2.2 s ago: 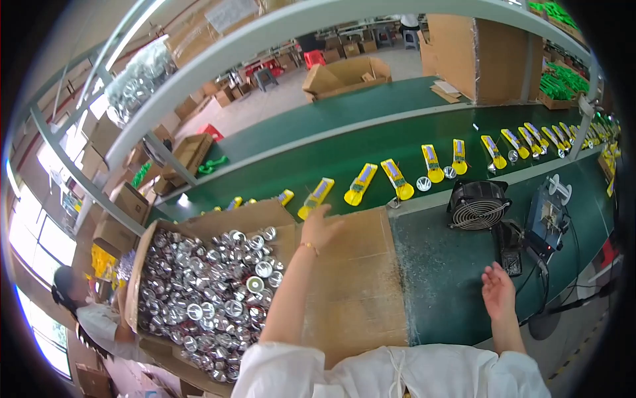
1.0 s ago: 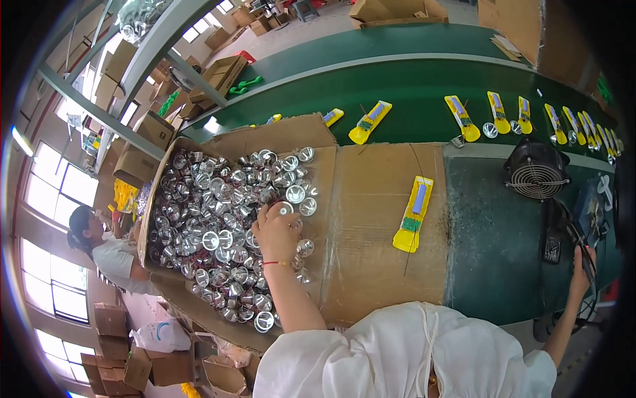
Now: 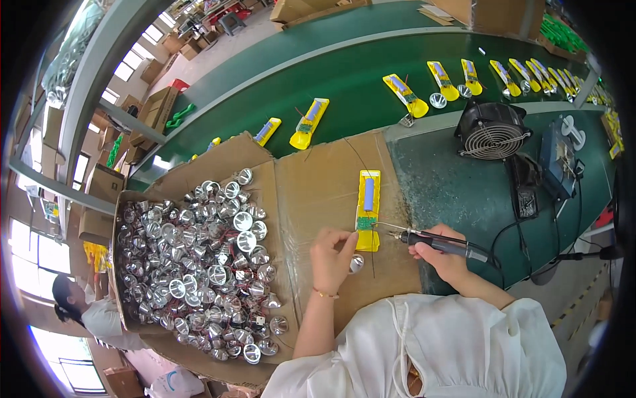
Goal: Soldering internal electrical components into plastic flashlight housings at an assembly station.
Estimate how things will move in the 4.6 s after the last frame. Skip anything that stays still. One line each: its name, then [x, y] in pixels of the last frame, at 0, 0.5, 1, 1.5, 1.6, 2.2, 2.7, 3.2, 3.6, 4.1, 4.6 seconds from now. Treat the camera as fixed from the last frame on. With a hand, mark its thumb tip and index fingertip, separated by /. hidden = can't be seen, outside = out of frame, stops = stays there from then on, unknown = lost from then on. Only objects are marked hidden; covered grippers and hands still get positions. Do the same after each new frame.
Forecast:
left hand: [351, 234]/[349, 235] [359, 232]/[355, 235] [359, 230]/[354, 235] [363, 245]/[360, 233] [372, 250]/[369, 238] [366, 237]/[361, 239] stops
right hand: [418, 244]/[421, 240] [409, 245]/[414, 241] [418, 244]/[423, 238] [422, 247]/[426, 241] [421, 247]/[425, 241] [415, 248]/[420, 242] [413, 250]/[419, 245] [416, 246]/[422, 241] [419, 245]/[424, 240] [414, 249]/[418, 244] [430, 242]/[435, 236]

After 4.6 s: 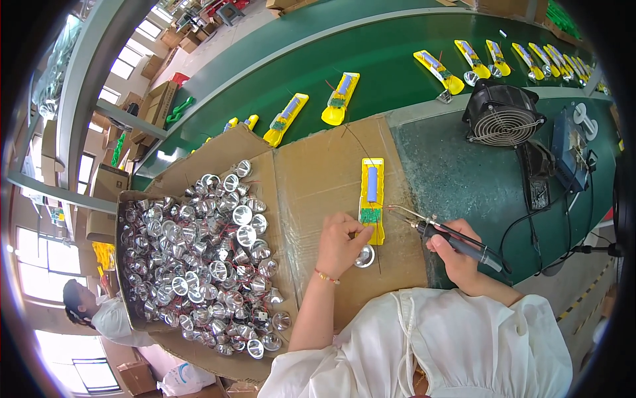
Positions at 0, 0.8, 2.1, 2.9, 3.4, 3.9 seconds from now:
soldering iron: [455, 241] [481, 220] [472, 218] [471, 228] [466, 236] [453, 246]
silver reflector with wires: [367, 255] [374, 251] [398, 113] stops
silver reflector with wires: hidden hidden hidden hidden [292, 232] [314, 210]
right hand: [436, 236]/[441, 229] [466, 213]/[470, 209] [462, 211]/[464, 207] [452, 223]/[455, 217] [444, 231]/[448, 226] [431, 244]/[437, 235]

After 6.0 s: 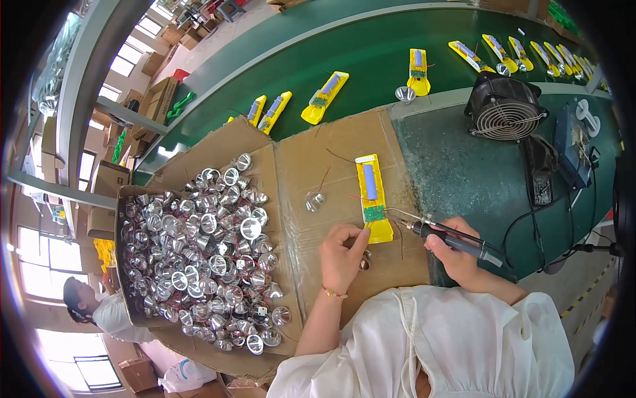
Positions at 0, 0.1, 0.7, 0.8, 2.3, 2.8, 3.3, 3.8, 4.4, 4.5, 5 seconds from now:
soldering iron: [455, 240] [454, 239] [448, 235] [447, 235] [479, 216] [477, 234] [445, 233] [448, 231] [454, 234] [452, 234] [448, 234]
silver reflector with wires: [365, 261] [363, 259] [364, 253] [364, 254] [385, 105] stops
left hand: [365, 230]/[361, 233] [362, 228]/[359, 232] [367, 222]/[363, 229] [367, 222]/[363, 229] [341, 209]/[326, 201] [337, 195]/[334, 195] [363, 218]/[357, 220] [365, 216]/[358, 220] [367, 225]/[362, 226] stops
right hand: [431, 236]/[436, 231] [429, 236]/[435, 231] [422, 231]/[426, 228] [423, 231]/[428, 228] [458, 206]/[460, 206] [452, 225]/[456, 220] [418, 230]/[423, 225] [423, 225]/[427, 223] [427, 228]/[432, 223] [426, 230]/[430, 224] [423, 230]/[427, 228]

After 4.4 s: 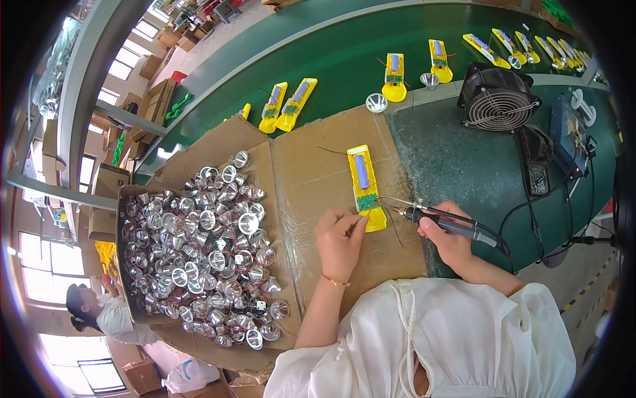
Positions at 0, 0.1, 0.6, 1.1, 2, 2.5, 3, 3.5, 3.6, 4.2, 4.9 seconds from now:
soldering iron: [449, 224] [448, 225] [444, 224] [457, 220] [465, 212] [467, 208] [463, 219] [431, 225] [430, 226] [431, 223] [444, 218]
yellow flashlight housing: [296, 103] [296, 103] [296, 103] [296, 103] [308, 115] [353, 190] stops
silver reflector with wires: hidden hidden hidden hidden hidden hidden [332, 214] [332, 207] [331, 208] [332, 208] [338, 245]
silver reflector with wires: hidden hidden hidden hidden hidden hidden [312, 229] [289, 202] [289, 202] [289, 202] [273, 199]
left hand: [363, 218]/[358, 219] [363, 216]/[358, 216] [363, 214]/[360, 215] [364, 212]/[358, 213] [317, 136]/[312, 140] [242, 208]/[236, 217] [297, 206]/[302, 206] [351, 215]/[349, 218] [351, 216]/[348, 219] [351, 215]/[347, 218] [295, 220]/[289, 225]
right hand: [423, 219]/[427, 214] [421, 221]/[426, 215] [418, 221]/[423, 219] [432, 215]/[436, 211] [440, 202]/[444, 201] [448, 198]/[450, 198] [436, 212]/[440, 207] [405, 224]/[411, 220] [404, 223]/[410, 219] [405, 220]/[412, 217] [418, 213]/[422, 210]

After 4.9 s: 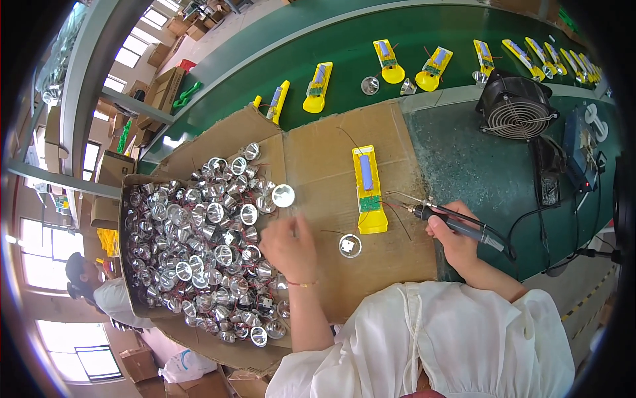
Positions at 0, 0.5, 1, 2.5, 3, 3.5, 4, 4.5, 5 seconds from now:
soldering iron: [458, 224] [458, 225] [444, 226] [481, 211] [484, 210] [482, 217] [481, 219] [454, 230] [449, 225]
yellow flashlight housing: [318, 88] [318, 88] [318, 88] [318, 88] [362, 138] [369, 191] stops
silver reflector with wires: [349, 245] [353, 247] [359, 250] [377, 95] stops
silver reflector with wires: [283, 195] [308, 210] [308, 210] hidden hidden [307, 199] hidden hidden hidden
left hand: [306, 217]/[299, 222] [348, 225]/[342, 226] [362, 215]/[359, 221] [329, 78]/[317, 77] [345, 169]/[339, 174] [319, 190]/[300, 188] [333, 210]/[330, 207] [364, 224]/[361, 224] [365, 222]/[363, 225]
right hand: [432, 217]/[436, 214] [432, 218]/[436, 215] [415, 221]/[421, 217] [456, 200]/[461, 199] [460, 200]/[464, 199] [458, 206]/[461, 204] [459, 208]/[461, 207] [426, 227]/[432, 221] [422, 222]/[427, 218]

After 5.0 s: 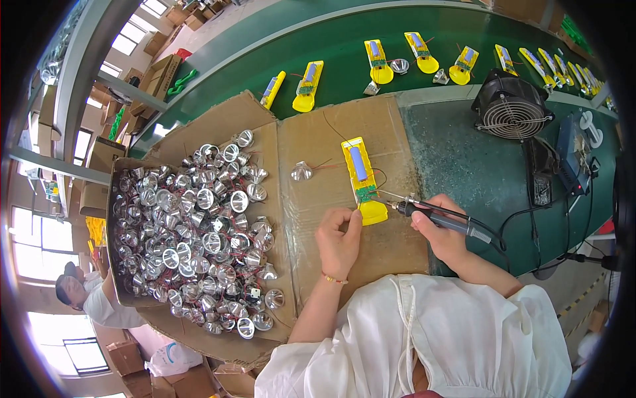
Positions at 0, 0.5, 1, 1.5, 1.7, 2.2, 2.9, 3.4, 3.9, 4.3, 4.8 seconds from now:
soldering iron: [442, 219] [441, 216] [447, 218] [443, 221] [446, 222] [467, 226] [471, 219] [474, 215] [493, 223] [441, 218] [432, 214]
yellow flashlight housing: [308, 86] [308, 86] [308, 86] [308, 86] [308, 86] [308, 86] [331, 76] [361, 174] stops
silver reflector with wires: hidden hidden hidden hidden hidden [358, 245] [364, 90] stops
silver reflector with wires: [301, 171] [301, 171] [301, 171] [301, 171] [301, 171] [301, 171] [301, 171] [301, 171] [316, 197] hidden hidden
left hand: [357, 213]/[355, 216] [357, 211]/[354, 216] [353, 205]/[353, 208] [363, 210]/[360, 212] [362, 209]/[359, 212] [353, 203]/[353, 209] [333, 89]/[317, 79] [346, 195]/[333, 176] [317, 176]/[315, 176] [350, 197]/[348, 201] [354, 199]/[349, 205]
right hand: [415, 214]/[420, 211] [415, 209]/[419, 207] [421, 211]/[426, 208] [416, 217]/[422, 214] [420, 215]/[424, 212] [445, 220]/[449, 215] [449, 210]/[453, 210] [457, 204]/[459, 204] [476, 213]/[477, 211] [416, 214]/[422, 208] [406, 209]/[413, 206]

